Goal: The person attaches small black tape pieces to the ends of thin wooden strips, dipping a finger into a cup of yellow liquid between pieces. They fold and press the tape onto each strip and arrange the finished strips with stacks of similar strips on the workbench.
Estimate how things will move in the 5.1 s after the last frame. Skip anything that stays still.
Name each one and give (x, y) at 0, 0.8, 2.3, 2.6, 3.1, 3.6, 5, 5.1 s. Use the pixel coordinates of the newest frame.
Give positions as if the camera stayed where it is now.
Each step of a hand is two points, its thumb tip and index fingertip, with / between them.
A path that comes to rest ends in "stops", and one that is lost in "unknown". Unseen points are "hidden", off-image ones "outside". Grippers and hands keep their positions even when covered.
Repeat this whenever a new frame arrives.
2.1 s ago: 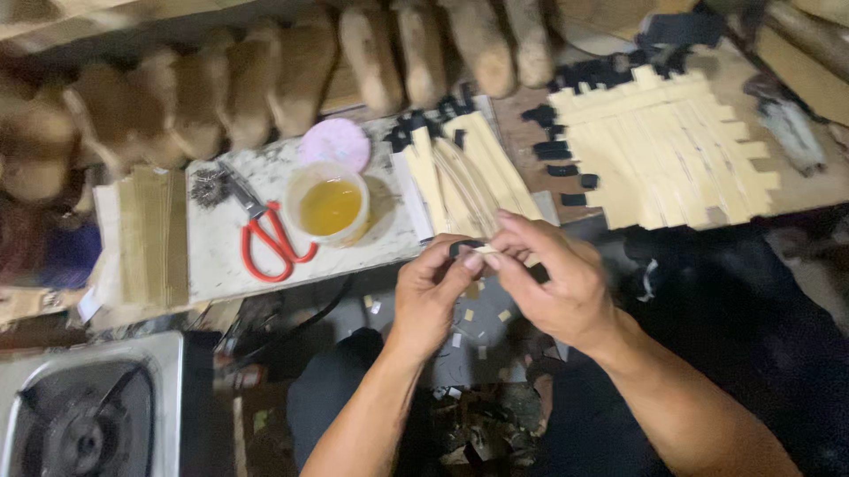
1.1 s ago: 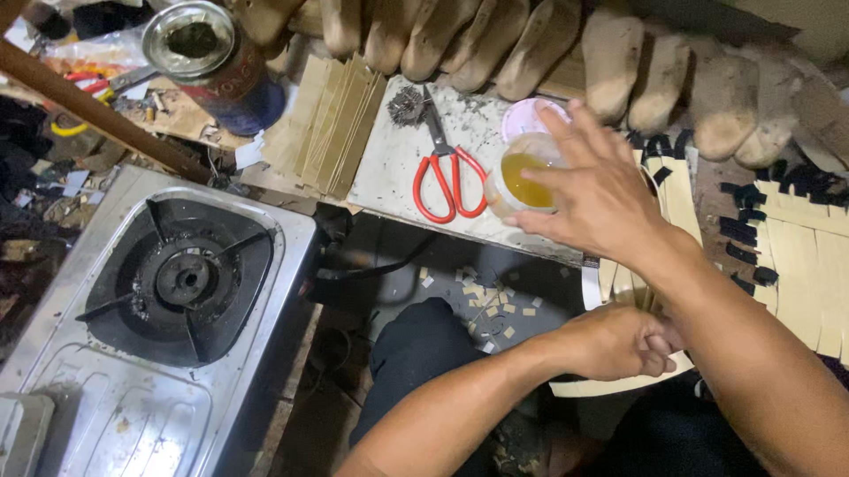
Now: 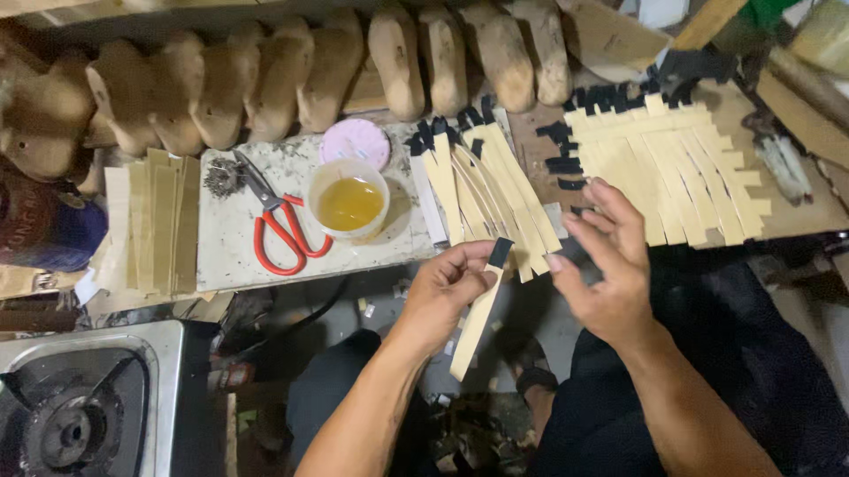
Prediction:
thin wooden strip with black tip: (479, 313) (496, 321) hidden hidden hidden hidden hidden hidden
thin wooden strip with black tip: hidden hidden hidden hidden (528, 315) (502, 327) (490, 326) (490, 329)
left hand: (487, 278)/(500, 251) (503, 302)/(522, 259) (464, 248)/(464, 219) (477, 247)/(479, 221) (499, 254)/(500, 223) (513, 291)/(517, 285) (501, 281)/(510, 256) (502, 283)/(512, 259)
right hand: (550, 254)/(563, 214) (545, 259)/(530, 234) (601, 140)/(595, 99) (596, 138)/(583, 93) (513, 273)/(542, 201) (528, 269)/(541, 228) (529, 269)/(514, 252) (529, 271)/(513, 256)

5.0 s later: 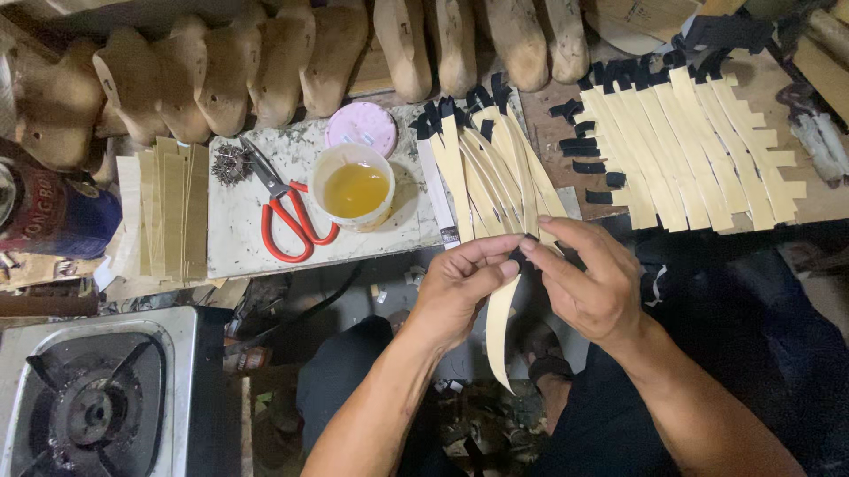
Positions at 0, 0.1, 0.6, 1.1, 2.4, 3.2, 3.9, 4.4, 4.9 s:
thin wooden strip with black tip: (499, 315) (498, 318) (487, 333) (493, 304) (522, 174) stops
left hand: (510, 269)/(521, 243) (511, 271)/(523, 246) (505, 270)/(520, 247) (491, 254)/(497, 231) (468, 232)/(472, 213) (499, 249)/(502, 231) (515, 258)/(517, 243) (521, 269)/(526, 252) (521, 272)/(528, 254)
right hand: (539, 257)/(523, 240) (539, 259)/(521, 244) (577, 233)/(562, 214) (539, 251)/(525, 227) (643, 194)/(671, 152) (611, 191)/(657, 141) (595, 197)/(635, 134) (589, 200)/(626, 128) (587, 206)/(629, 133)

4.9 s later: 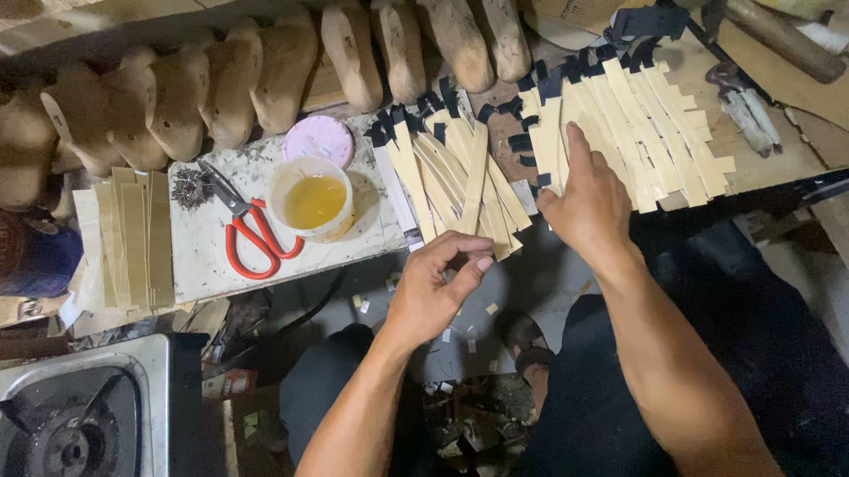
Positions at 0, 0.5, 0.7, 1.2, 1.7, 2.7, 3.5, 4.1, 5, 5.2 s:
thin wooden strip with black tip: hidden (605, 150) (591, 158) (496, 241) (477, 238) (534, 261) (516, 250) (487, 294) (325, 289) (337, 284)
thin wooden strip with black tip: hidden (576, 142) (564, 154) (477, 203) (460, 212) (511, 258) (481, 244) (461, 271) (293, 275) (305, 267)
thin wooden strip with black tip: hidden (557, 135) (546, 147) (462, 191) (439, 173) (485, 229) (455, 252) (452, 266) (281, 272) (296, 266)
left hand: (485, 266)/(490, 248) (490, 264)/(495, 248) (497, 259)/(503, 237) (481, 229)/(487, 213) (469, 263)/(475, 238) (507, 270)/(506, 264) (483, 247)/(479, 234) (492, 268)/(489, 254) (304, 248)/(306, 244) (320, 245)/(321, 236)
right hand: (546, 196)/(575, 124) (580, 180)/(638, 117) (566, 193)/(625, 135) (498, 261)/(530, 189) (546, 129)/(563, 85) (510, 234)/(536, 159) (526, 218)/(520, 177) (496, 234)/(502, 181) (352, 239)/(346, 188) (359, 230)/(353, 187)

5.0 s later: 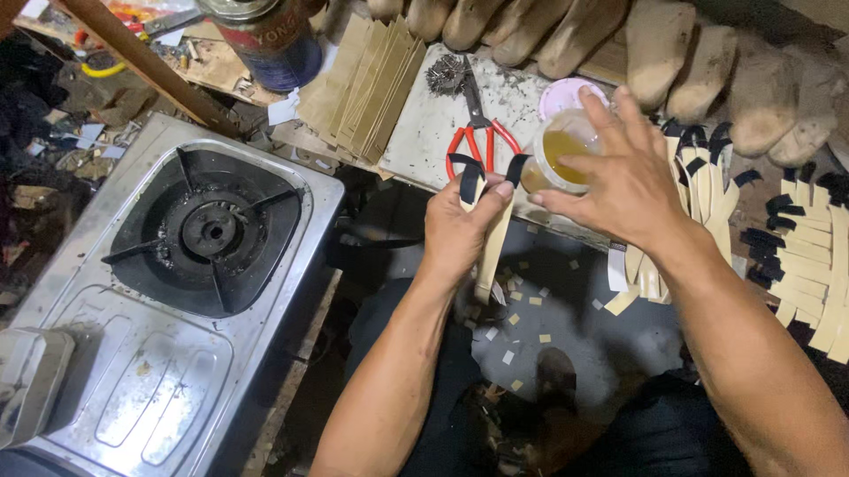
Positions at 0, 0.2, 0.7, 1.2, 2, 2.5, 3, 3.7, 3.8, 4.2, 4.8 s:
thin wooden strip with black tip: (495, 236) (507, 238) (562, 289) (592, 310) (597, 279) (706, 228) hidden hidden hidden hidden hidden
thin wooden strip with black tip: (475, 205) (488, 206) (559, 241) (580, 268) (560, 244) (560, 274) (616, 281) (585, 302) (570, 304) (573, 314) (568, 315)
thin wooden strip with black tip: (467, 196) (481, 199) (551, 237) (577, 259) (557, 235) (559, 254) (587, 282) (569, 256) (566, 251) (574, 253) (572, 256)
left hand: (507, 190)/(504, 186) (521, 196)/(521, 188) (589, 250)/(599, 235) (611, 285)/(627, 270) (602, 249)/(607, 231) (601, 267)/(599, 243) (621, 298)/(614, 295) (602, 261)/(600, 255) (597, 260)/(603, 247) (602, 271)/(620, 255) (599, 277)/(622, 259)
right hand: (540, 208)/(561, 161) (565, 206)/(586, 165) (625, 291)/(639, 259) (656, 294)/(652, 269) (595, 309)/(643, 259) (731, 219)/(813, 181) (642, 272)/(668, 229) (650, 271)/(669, 241) (653, 272)/(669, 244) (640, 278)/(641, 252) (654, 269)/(654, 253)

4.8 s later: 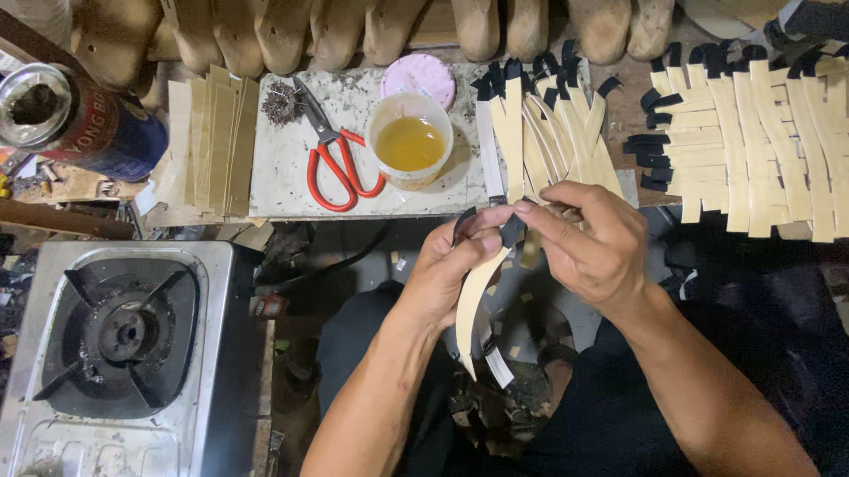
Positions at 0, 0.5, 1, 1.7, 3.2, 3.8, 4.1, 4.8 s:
thin wooden strip with black tip: (474, 291) (480, 279) (470, 280) (460, 244) hidden hidden hidden hidden
thin wooden strip with black tip: (463, 232) (461, 226) (453, 228) (415, 212) (509, 253) (424, 218) (407, 224) (414, 232)
left hand: (492, 243)/(513, 215) (492, 237)/(509, 210) (484, 241)/(496, 211) (441, 204)/(441, 184) (544, 267)/(527, 202) (420, 198)/(427, 185) (392, 194)/(398, 181) (407, 195)/(402, 174)
right hand: (538, 217)/(521, 206) (537, 229)/(518, 210) (541, 215)/(522, 203) (483, 280)/(485, 218) (525, 240)/(543, 165) (536, 190)/(545, 158) (442, 176)/(442, 135) (415, 153)/(418, 135)

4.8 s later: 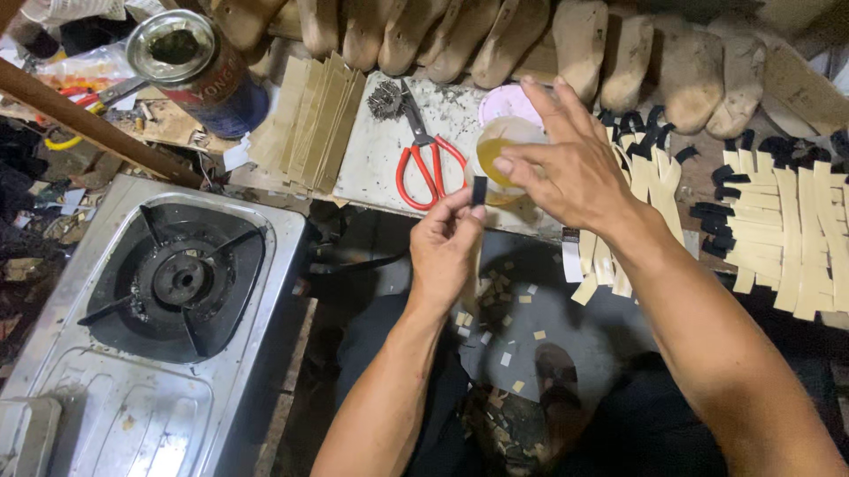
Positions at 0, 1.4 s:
thin wooden strip with black tip: (475, 245) (543, 310)
left hand: (478, 209)/(476, 189) (562, 269)/(573, 249)
right hand: (502, 172)/(501, 157) (608, 268)/(598, 243)

